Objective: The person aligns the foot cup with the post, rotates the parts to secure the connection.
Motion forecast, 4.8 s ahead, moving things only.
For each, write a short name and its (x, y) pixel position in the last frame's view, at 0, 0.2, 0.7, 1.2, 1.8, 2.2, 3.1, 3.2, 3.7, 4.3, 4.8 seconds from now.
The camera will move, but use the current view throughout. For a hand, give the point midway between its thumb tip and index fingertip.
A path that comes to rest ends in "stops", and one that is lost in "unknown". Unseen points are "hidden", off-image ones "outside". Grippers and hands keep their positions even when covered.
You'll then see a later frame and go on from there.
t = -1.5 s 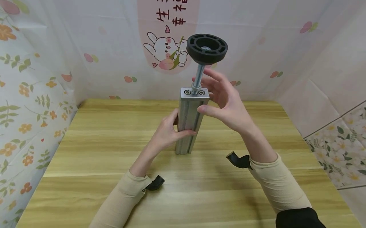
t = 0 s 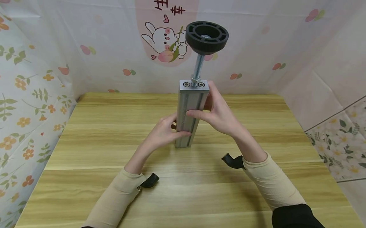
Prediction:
black foot cup with threaded stem: (206, 39) (207, 39) (213, 34) (238, 35) (255, 47) (262, 61) (262, 79) (262, 80) (262, 84) (264, 87) (264, 89)
left hand: (192, 123) (191, 123) (191, 123) (187, 126) (182, 127) (180, 126) (178, 127) (178, 127) (178, 126) (180, 127) (182, 124)
right hand: (193, 98) (193, 98) (194, 95) (198, 93) (200, 97) (202, 102) (208, 107) (208, 108) (209, 111) stops

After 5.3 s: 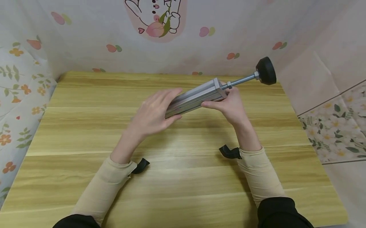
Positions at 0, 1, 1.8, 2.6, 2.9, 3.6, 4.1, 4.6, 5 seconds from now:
silver aluminum post: (180, 104) (179, 105) (179, 105) (178, 106) (177, 106) (175, 104) (173, 104) (171, 105) (168, 106)
black foot cup with threaded stem: (265, 72) (265, 71) (264, 71) (265, 71) (264, 72) (263, 71) (261, 72) (257, 73) (250, 77)
left hand: (183, 103) (197, 102) (203, 100) (200, 95) (199, 95) (196, 93) (194, 93) (192, 94) (190, 95)
right hand: (205, 96) (205, 96) (205, 95) (204, 95) (204, 96) (204, 95) (207, 97) (215, 96) (231, 88)

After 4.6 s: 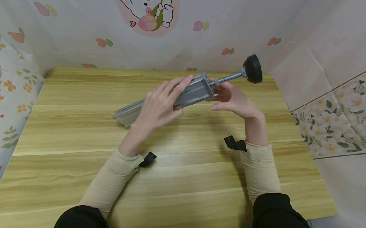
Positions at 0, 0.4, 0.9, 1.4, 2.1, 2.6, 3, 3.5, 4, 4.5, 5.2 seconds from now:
silver aluminum post: (164, 102) (161, 103) (159, 105) (159, 106) (159, 108) (159, 109) stops
black foot cup with threaded stem: (252, 70) (244, 74) (241, 79) (240, 85) (239, 89) (238, 94) (236, 98) (234, 103) (232, 107) (232, 110) (229, 110)
left hand: (186, 91) (183, 92) (183, 94) (184, 97) (186, 100) (187, 102) (187, 105) (188, 107) (189, 110) stops
right hand: (209, 92) (225, 84) (240, 79) (242, 83) (241, 88) (240, 94) (236, 99) (234, 104) (232, 108) (231, 111) (229, 109)

